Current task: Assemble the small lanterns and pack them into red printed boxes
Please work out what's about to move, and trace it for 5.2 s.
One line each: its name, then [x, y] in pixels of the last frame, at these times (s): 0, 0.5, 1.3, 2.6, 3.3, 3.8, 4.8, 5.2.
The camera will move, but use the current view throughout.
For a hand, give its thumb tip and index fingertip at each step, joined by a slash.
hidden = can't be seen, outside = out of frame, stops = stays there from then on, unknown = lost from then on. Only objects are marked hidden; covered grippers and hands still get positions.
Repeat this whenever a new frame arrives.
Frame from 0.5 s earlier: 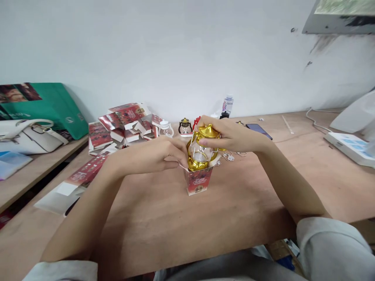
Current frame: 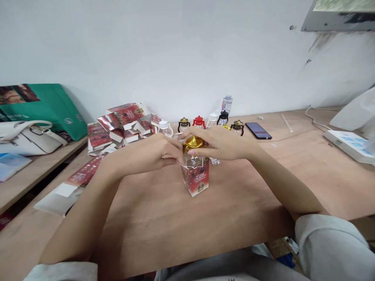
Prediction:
gold mini lantern: [195, 151] [193, 146] [196, 152] [196, 162] [196, 162] hidden hidden hidden
left hand: [182, 160]/[184, 172] [184, 162]/[186, 161] [188, 166]/[192, 172] [186, 151]/[193, 152] [190, 157]/[199, 143] [194, 169]/[196, 160] [200, 164]/[196, 159] [194, 168]/[199, 165]
right hand: [190, 152]/[184, 141] [188, 138]/[184, 132] [199, 161]/[193, 148] [199, 155]/[207, 146] [196, 154]/[205, 151] [204, 162]/[204, 159] [207, 156]/[213, 162] [212, 157]/[218, 164]

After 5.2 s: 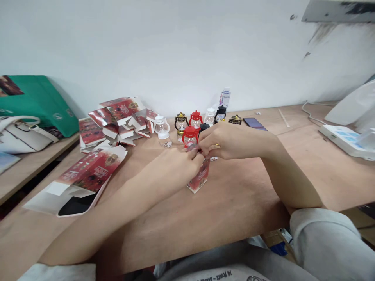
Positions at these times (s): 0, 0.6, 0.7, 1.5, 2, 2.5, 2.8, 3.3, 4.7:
red printed box: [199, 175] [203, 162] [202, 165] [199, 128] [192, 114] [187, 99] [183, 116] [193, 154] [199, 168]
left hand: [191, 164]/[196, 161] [194, 173]/[198, 158] [190, 172]/[195, 155] [182, 151]/[188, 111] [193, 138]/[177, 97] [182, 118]/[165, 96] [179, 116]/[158, 91] unknown
right hand: [209, 152]/[215, 159] [206, 163]/[205, 158] [199, 167]/[197, 156] [206, 105]/[209, 111] [210, 93]/[209, 103] [211, 100]/[208, 87] [201, 130]/[203, 111] [198, 167]/[193, 142] [205, 171]/[209, 158]

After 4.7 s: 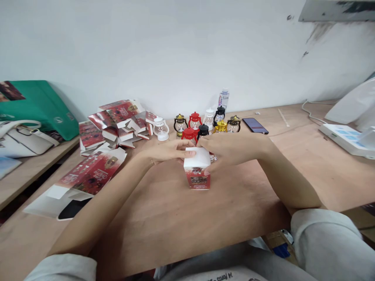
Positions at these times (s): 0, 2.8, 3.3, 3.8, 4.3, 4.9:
red printed box: [197, 169] [167, 110] stops
red mini lantern: [189, 137] [189, 137] [189, 137] [193, 143] [188, 142] [194, 153]
right hand: [204, 172]/[208, 159] [168, 115]/[170, 108] [171, 115]/[168, 101] [183, 112]/[178, 106] [188, 137]/[184, 131] [209, 153]/[205, 153]

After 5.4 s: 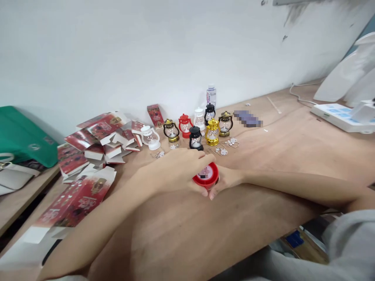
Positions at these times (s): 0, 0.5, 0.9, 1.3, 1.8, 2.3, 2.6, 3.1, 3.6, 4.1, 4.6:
red mini lantern: [205, 174] [207, 155] [207, 159] [202, 159] [202, 159] [201, 162] [201, 165] [200, 166] [199, 167] [200, 169] [200, 170]
left hand: [210, 194]/[205, 171] [199, 161]/[194, 147] [187, 165]/[189, 162] [187, 166]/[189, 165] [186, 164]/[186, 165] [181, 162]/[184, 164] [180, 156]/[179, 155] [194, 167]/[195, 168] [189, 169]/[194, 170] [190, 170]/[190, 171] [189, 172]/[191, 176]
right hand: [209, 204]/[193, 182] [199, 176]/[196, 163] [200, 178]/[194, 166] [201, 180]/[193, 167] [201, 180]/[194, 168] [200, 182]/[194, 167] [201, 184]/[195, 168] stops

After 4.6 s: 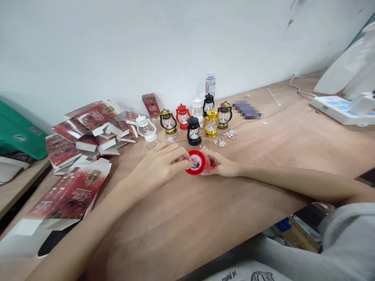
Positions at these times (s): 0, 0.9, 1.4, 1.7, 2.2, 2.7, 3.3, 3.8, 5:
red mini lantern: [197, 162] [203, 155] [202, 156] [202, 156] [202, 155] [201, 156] [200, 157] [200, 159] [198, 160]
left hand: [186, 163]/[188, 167] [185, 159]/[185, 158] [183, 158]/[183, 159] [181, 159]/[183, 160] [179, 160]/[180, 161] [184, 147]/[184, 147] [196, 160]/[199, 156] [196, 162]/[196, 162] [192, 160]/[193, 164]
right hand: [199, 176]/[192, 161] [200, 167]/[193, 151] [200, 168]/[194, 154] stops

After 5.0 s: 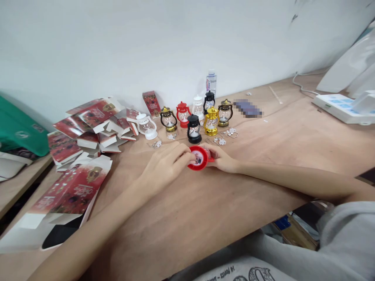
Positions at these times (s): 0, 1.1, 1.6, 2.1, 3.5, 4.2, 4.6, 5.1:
red mini lantern: [198, 158] [204, 144] [202, 146] [202, 147] [200, 159] [200, 158] [200, 159] [200, 164]
left hand: [191, 158]/[192, 161] [184, 157]/[183, 156] [184, 159]/[182, 160] [181, 144]/[181, 142] [194, 162]/[199, 163] [194, 163]/[198, 161] [194, 162]/[197, 161] [193, 165]/[196, 169]

